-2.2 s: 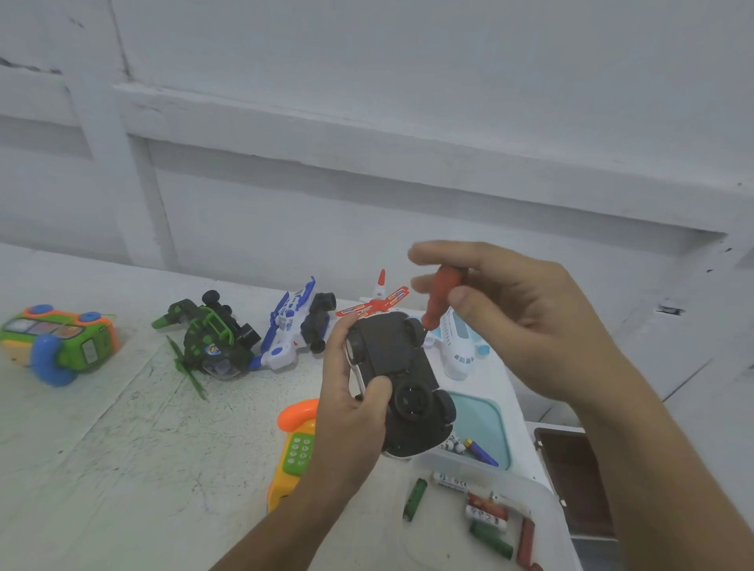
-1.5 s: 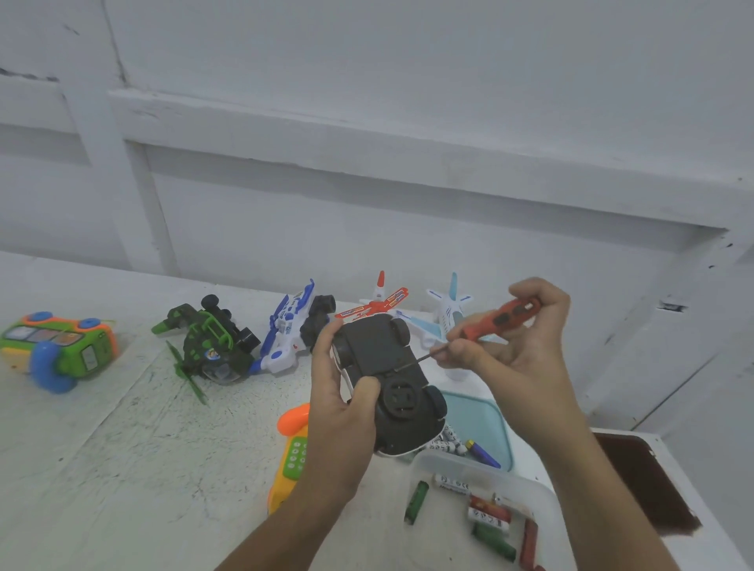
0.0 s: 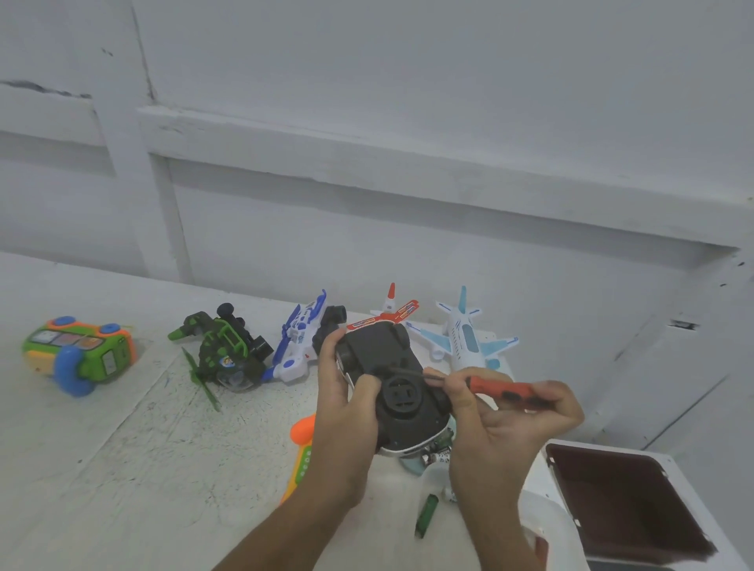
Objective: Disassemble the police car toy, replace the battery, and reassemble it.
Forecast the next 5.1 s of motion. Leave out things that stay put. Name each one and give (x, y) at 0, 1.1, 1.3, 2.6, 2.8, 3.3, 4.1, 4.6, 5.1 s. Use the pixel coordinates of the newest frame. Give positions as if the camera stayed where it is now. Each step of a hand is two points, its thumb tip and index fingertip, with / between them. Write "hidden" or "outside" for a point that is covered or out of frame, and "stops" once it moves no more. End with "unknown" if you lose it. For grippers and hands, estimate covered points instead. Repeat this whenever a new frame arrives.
white police car toy with black underside: (394, 389) (244, 422) (175, 448) (346, 462) (428, 468) (493, 479) (476, 501) (470, 494) (475, 503)
red-handled screwdriver: (485, 386) (285, 365) (239, 392) (456, 373) (541, 385) (599, 388) (636, 479) (579, 514) (630, 515)
black battery cover: (379, 350) (248, 370) (210, 409) (209, 483) stops
dark blue battery with red end: hidden hidden (191, 403) (367, 401) (428, 409) (469, 425) (454, 437) (447, 433) (453, 441)
dark blue battery with red end: hidden hidden (176, 398) (363, 407) (436, 417) (490, 432) (485, 457) (479, 450) (492, 459)
dark blue battery with red end: hidden hidden hidden (366, 417) (446, 425) (508, 442) hidden hidden hidden
left hand: (376, 378)/(359, 321) (237, 387)/(206, 343) (168, 418)/(138, 372) (340, 431)/(337, 378) (420, 440)/(416, 382) (485, 445)/(480, 393) (460, 462)/(465, 408) (455, 460)/(452, 407) (457, 466)/(458, 413)
right hand: (444, 377)/(529, 376) (255, 370)/(272, 405) (213, 406)/(224, 426) (417, 358)/(413, 362) (506, 366)/(492, 380) (557, 383)/(548, 391) (588, 479)/(591, 485) (522, 489)/(524, 492) (581, 490)/(586, 492)

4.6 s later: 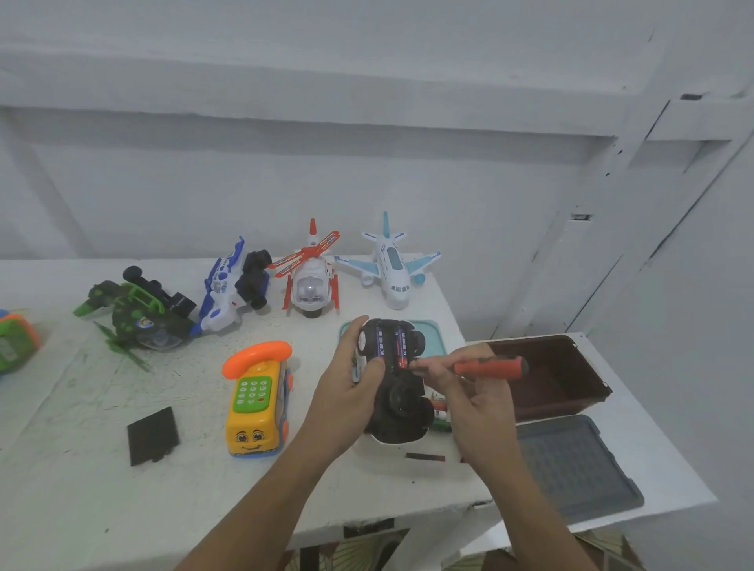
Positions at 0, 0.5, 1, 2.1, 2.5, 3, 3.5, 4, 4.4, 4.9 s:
white police car toy with black underside: (394, 380) (398, 385) (401, 392) (396, 384) (400, 381) (405, 386) (397, 386) (348, 349) (332, 330) (318, 319)
red-handled screwdriver: (474, 369) (516, 366) (506, 359) (475, 364) (470, 378) (521, 367) (518, 336) (459, 331) (445, 332) (428, 333)
dark blue battery with red end: (381, 344) (386, 348) hidden (382, 348) (384, 344) (404, 348) (425, 431) stops
dark blue battery with red end: (402, 346) (414, 350) (419, 381) (434, 450) stops
left hand: (377, 356)/(369, 313) (379, 360)/(375, 316) (389, 366)/(387, 315) (371, 365)/(371, 313) (373, 356)/(375, 312) (379, 365)/(385, 316) (374, 367)/(376, 315) (321, 347)/(328, 292) (305, 328)/(303, 276) (287, 315)/(278, 264)
right hand: (430, 362)/(430, 363) (479, 353)/(483, 353) (457, 349)/(464, 353) (419, 351)/(429, 354) (412, 357)/(415, 355) (465, 344)/(470, 349) (475, 331)/(477, 331) (453, 352)/(461, 349) (447, 354)/(454, 351) (450, 315)/(459, 321)

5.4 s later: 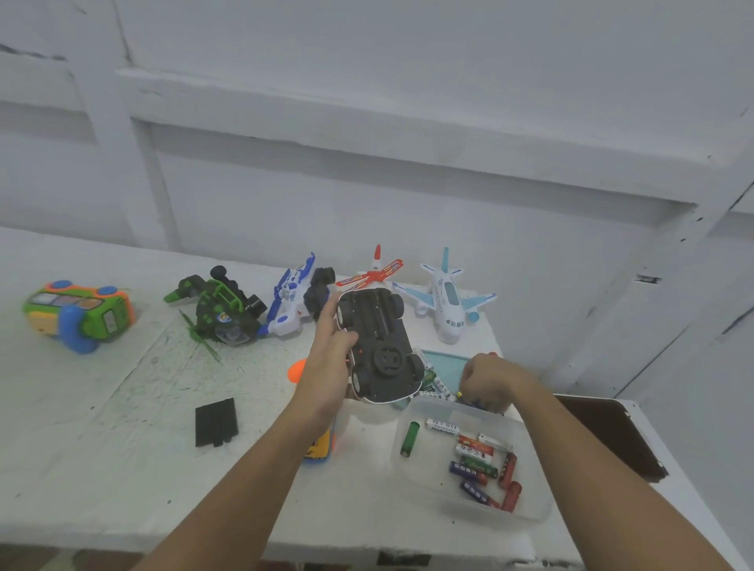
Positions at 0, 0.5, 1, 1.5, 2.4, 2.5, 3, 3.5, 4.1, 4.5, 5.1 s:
white police car toy with black underside: (379, 345) (383, 351) (371, 353) (376, 352) (364, 338) (365, 340) (377, 352) (380, 354) (385, 360) (363, 347) (353, 347)
blue battery with yellow end: (455, 358) (436, 303) (375, 318) (364, 320) (342, 312) (344, 313) (358, 323) (361, 322) (366, 326) (342, 318) (333, 319)
green battery: hidden hidden hidden hidden (425, 379) (425, 379) (426, 292) (377, 319) (378, 327) (352, 315) (343, 317)
left hand: (350, 335)/(352, 286) (358, 339)/(369, 290) (360, 342)/(374, 290) (364, 340)/(374, 289) (339, 329)/(348, 282) (340, 332)/(348, 283) (350, 341)/(365, 289) (353, 338)/(374, 292) (357, 339)/(371, 290) (330, 334)/(342, 287) (326, 336)/(340, 297)
right hand: (470, 398)/(467, 395) (436, 303)/(440, 289) (370, 328)/(376, 323) (381, 337)/(361, 328) (441, 385)/(419, 378) (434, 383)/(419, 378) (430, 290)/(434, 278) (369, 310)/(375, 302) (375, 311)/(385, 299) (413, 306)/(414, 305) (407, 384)/(414, 377)

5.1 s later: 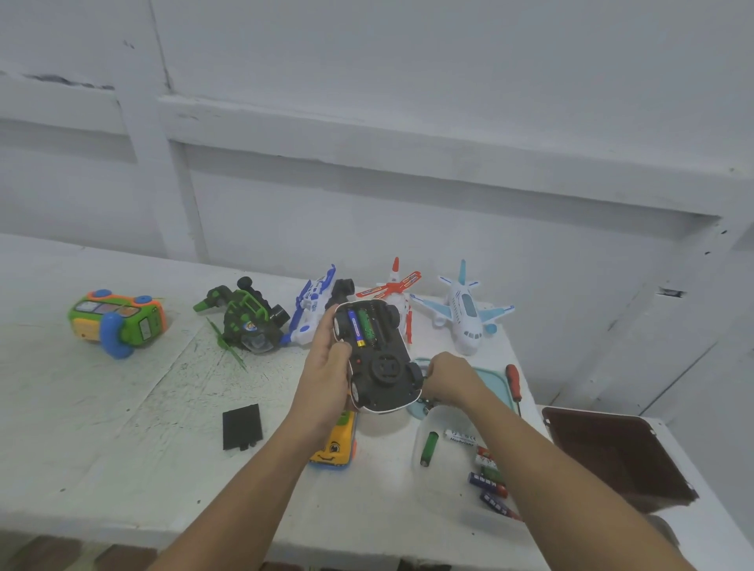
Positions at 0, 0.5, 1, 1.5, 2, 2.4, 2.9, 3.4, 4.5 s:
white police car toy with black underside: (376, 356) (385, 361) (399, 366) (384, 360) (336, 353) (197, 380) (175, 393) (190, 398) (182, 397)
black battery cover: (242, 427) (242, 427) (242, 427) (242, 427) (242, 427) (242, 427) (231, 422) (190, 366) (183, 364)
blue battery with yellow end: (356, 328) (364, 333) (380, 335) (368, 330) (312, 327) (171, 358) (153, 372) (179, 375) hidden
green battery: (366, 326) (375, 330) (390, 332) (379, 327) (323, 324) (184, 353) (164, 367) hidden hidden
green battery: hidden (442, 359) (407, 329) (389, 323) (334, 320) (195, 349) (175, 363) hidden hidden
left hand: (349, 345)/(364, 307) (352, 346)/(365, 305) (368, 351)/(375, 301) (359, 347)/(370, 299) (304, 344)/(311, 298) (162, 376)/(163, 331) (140, 389)/(143, 349) (173, 387)/(165, 346) (171, 387)/(162, 342)
right hand: (426, 394)/(432, 387) (430, 377)/(436, 361) (409, 336)/(401, 313) (393, 328)/(384, 319) (362, 316)/(341, 315) (277, 351)/(260, 347) (226, 435)/(242, 418) (184, 375)/(197, 341) (170, 377)/(189, 350)

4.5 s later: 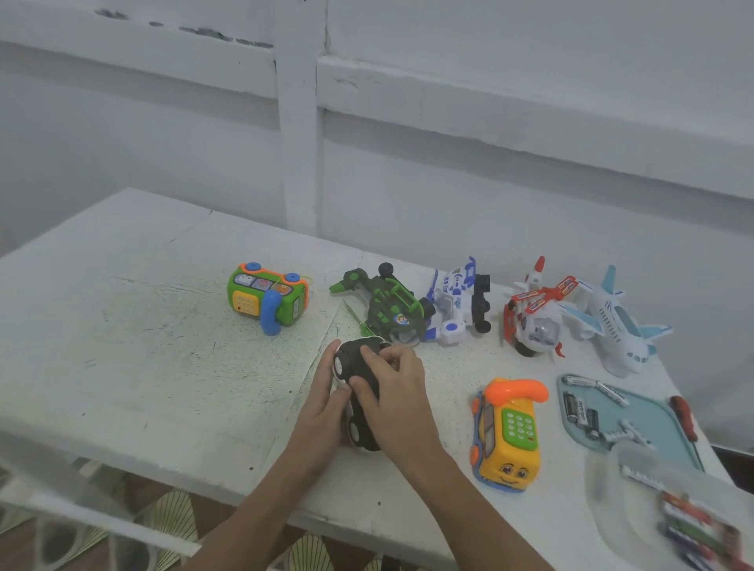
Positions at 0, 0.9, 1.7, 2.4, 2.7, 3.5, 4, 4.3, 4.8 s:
white police car toy with black underside: (362, 394) (405, 393) (615, 403) (685, 452) (663, 455) (660, 449) (659, 449) (659, 448) (653, 447)
red-handled screwdriver: (687, 426) (687, 426) (687, 426) (710, 425) (714, 431) outside outside outside outside
black battery cover: (365, 360) (397, 359) (617, 365) (691, 417) (668, 419) (663, 415) (660, 414) (660, 412) (653, 412)
left hand: (345, 380)/(344, 335) (388, 373)/(386, 336) (590, 377)/(603, 337) (652, 427)/(667, 383) (641, 436)/(625, 381) (640, 432)/(621, 380) (652, 434)/(608, 375) (655, 434)/(606, 374) (644, 429)/(602, 375)
right hand: (353, 373)/(361, 343) (412, 368)/(395, 337) (694, 389)/(684, 382) (699, 416)/(710, 433) (697, 408)/(704, 431) outside outside outside (751, 413)/outside

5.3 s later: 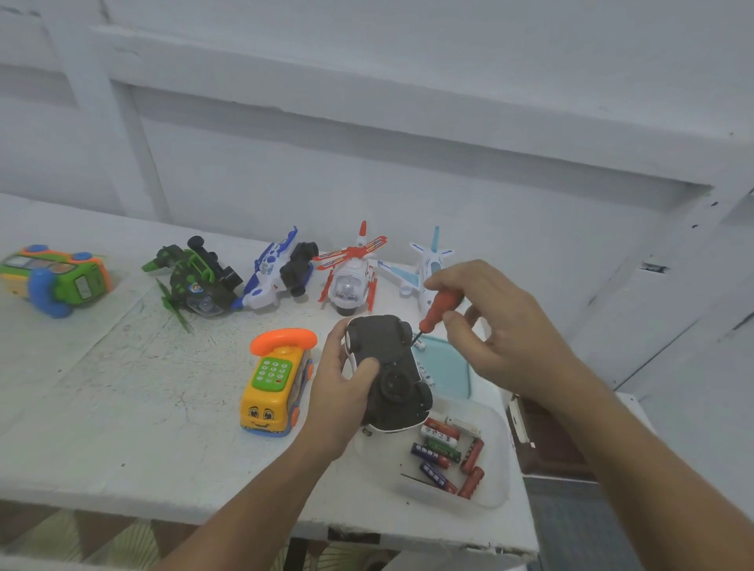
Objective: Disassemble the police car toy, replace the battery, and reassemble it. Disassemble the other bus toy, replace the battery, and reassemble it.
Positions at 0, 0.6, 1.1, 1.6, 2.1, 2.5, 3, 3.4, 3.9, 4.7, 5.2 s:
white police car toy with black underside: (388, 372) (390, 374) (390, 373) (390, 373) (387, 374) (387, 374) (385, 373) (372, 349) (267, 301) (137, 368) (144, 373)
red-handled screwdriver: (436, 311) (429, 326) (426, 330) (442, 323) (512, 366) (478, 373) stops
black battery cover: (379, 339) (380, 340) (379, 339) (379, 340) (378, 340) (378, 340) (378, 339) (366, 314) hidden hidden hidden
left hand: (373, 357)/(354, 314) (377, 357)/(355, 314) (376, 357)/(356, 313) (376, 357)/(356, 312) (367, 360)/(354, 315) (369, 359)/(352, 314) (368, 358)/(350, 314) (360, 333)/(349, 298) (243, 294)/(247, 252) (128, 363)/(128, 319) (140, 355)/(144, 314)
right hand: (449, 311)/(425, 288) (409, 285)/(437, 293) (400, 288)/(436, 304) (431, 284)/(469, 319) (514, 362)/(515, 371) (471, 384)/(480, 392) (471, 371)/(484, 361) (376, 351)/(374, 321) (261, 318)/(275, 272) (142, 363)/(140, 355) (157, 364)/(176, 362)

